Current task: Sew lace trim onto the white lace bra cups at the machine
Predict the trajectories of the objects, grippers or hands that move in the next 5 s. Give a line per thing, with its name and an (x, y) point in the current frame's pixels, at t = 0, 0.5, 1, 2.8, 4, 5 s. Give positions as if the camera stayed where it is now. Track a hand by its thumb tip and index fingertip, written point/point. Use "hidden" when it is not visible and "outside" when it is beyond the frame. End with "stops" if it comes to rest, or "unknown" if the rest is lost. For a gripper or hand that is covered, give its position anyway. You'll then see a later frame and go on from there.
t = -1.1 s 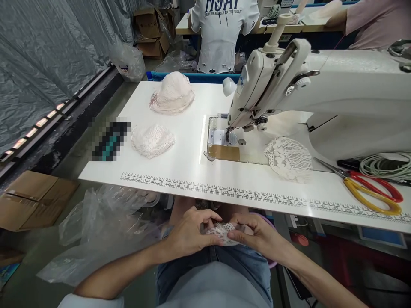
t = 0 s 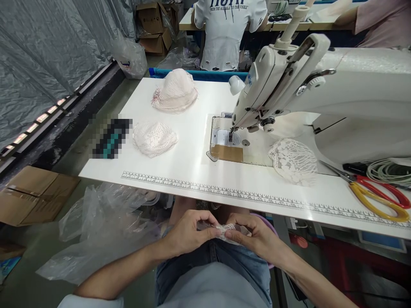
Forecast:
white lace bra cup: (224, 232) (223, 230) (224, 230) (227, 142) (228, 137) (223, 136)
left hand: (222, 231)/(221, 231) (221, 225)/(218, 227) (222, 226)/(218, 227) (227, 135)/(232, 139) (231, 141)/(234, 145) (229, 125)/(226, 128)
right hand: (224, 228)/(230, 238) (226, 229)/(232, 238) (224, 232)/(232, 239) (247, 153)/(231, 150) (242, 157)/(231, 154) (241, 149)/(233, 150)

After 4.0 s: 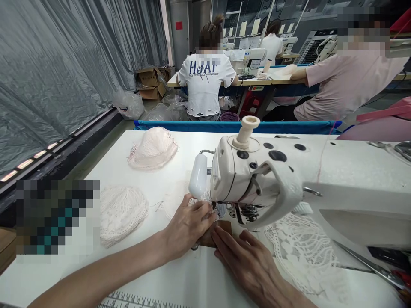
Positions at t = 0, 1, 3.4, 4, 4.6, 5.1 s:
white lace bra cup: (207, 210) (201, 206) outside outside outside outside
white lace bra cup: (303, 252) (303, 252) (273, 285) outside outside outside
left hand: (210, 220)/(215, 223) (207, 191)/(205, 195) outside outside outside outside
right hand: (226, 246)/(212, 237) (221, 241)/(213, 234) outside/(259, 291) outside outside outside

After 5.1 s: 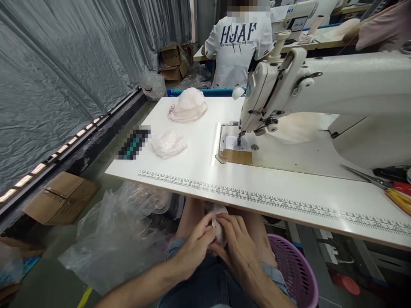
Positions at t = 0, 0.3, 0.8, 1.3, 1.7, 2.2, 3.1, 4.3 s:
white lace bra cup: (218, 225) (222, 237) (223, 245) (227, 251) (228, 255) (227, 252) (219, 251) (222, 249)
white lace bra cup: (219, 232) (223, 248) (223, 249) (227, 255) (228, 259) (227, 256) (219, 255) (222, 253)
left hand: (219, 224)/(218, 211) (216, 242)/(216, 214) (225, 248)/(219, 245) (220, 256)/(217, 253) (221, 259)/(221, 254) (218, 265)/(223, 248) (206, 253)/(221, 242) (220, 259)/(218, 255)
right hand: (212, 237)/(214, 221) (228, 229)/(219, 228) (228, 243)/(228, 246) (229, 251)/(231, 254) (240, 250)/(242, 251) (236, 256)/(234, 252) (227, 256)/(232, 257) (228, 257)/(229, 254)

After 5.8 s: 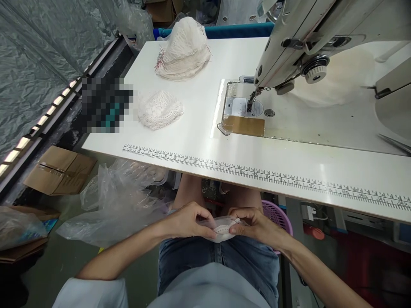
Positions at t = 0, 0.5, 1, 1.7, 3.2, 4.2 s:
left hand: (218, 239)/(216, 234) (217, 225)/(219, 232) (218, 235)/(220, 234) (217, 236)/(220, 234) (213, 255)/(217, 242) (221, 241)/(223, 233)
right hand: (228, 231)/(228, 231) (229, 230)/(228, 231) (233, 228)/(231, 232) (234, 235)/(231, 233) (232, 237)/(233, 238) (235, 232)/(236, 232)

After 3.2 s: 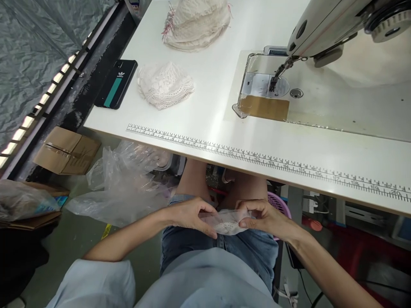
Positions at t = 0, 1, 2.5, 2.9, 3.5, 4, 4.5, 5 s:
left hand: (218, 240)/(222, 227) (228, 228)/(229, 219) (218, 225)/(223, 218) (221, 219)/(224, 215) (223, 218)/(225, 213) (221, 224)/(224, 220) (222, 234)/(228, 225) (220, 228)/(221, 222)
right hand: (239, 224)/(240, 225) (243, 220)/(242, 220) (240, 226)/(236, 225) (242, 224)/(238, 222) (240, 222)/(240, 219) (244, 234)/(234, 212) (239, 229)/(234, 219) (241, 224)/(235, 213)

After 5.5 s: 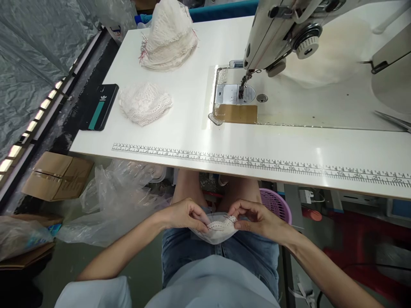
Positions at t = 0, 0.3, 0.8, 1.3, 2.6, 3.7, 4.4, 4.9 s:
white lace bra cup: (217, 228) (216, 227) (213, 223) (238, 179) (228, 214) (222, 210) (227, 206) (238, 215)
white lace bra cup: (215, 232) (214, 231) (209, 227) (170, 152) (150, 115) stops
left hand: (210, 234)/(214, 227) (210, 234)/(212, 227) (214, 225)/(209, 223) (177, 98)/(162, 125) (223, 216)/(229, 221) (227, 220)/(223, 223) (223, 211)/(221, 218) (229, 215)/(226, 225)
right hand: (234, 225)/(230, 218) (233, 230)/(225, 213) (229, 214)/(228, 219) (312, 160)/(292, 168) (244, 237)/(248, 237) (236, 204)/(237, 213) (242, 205)/(240, 213) (283, 220)/(273, 218)

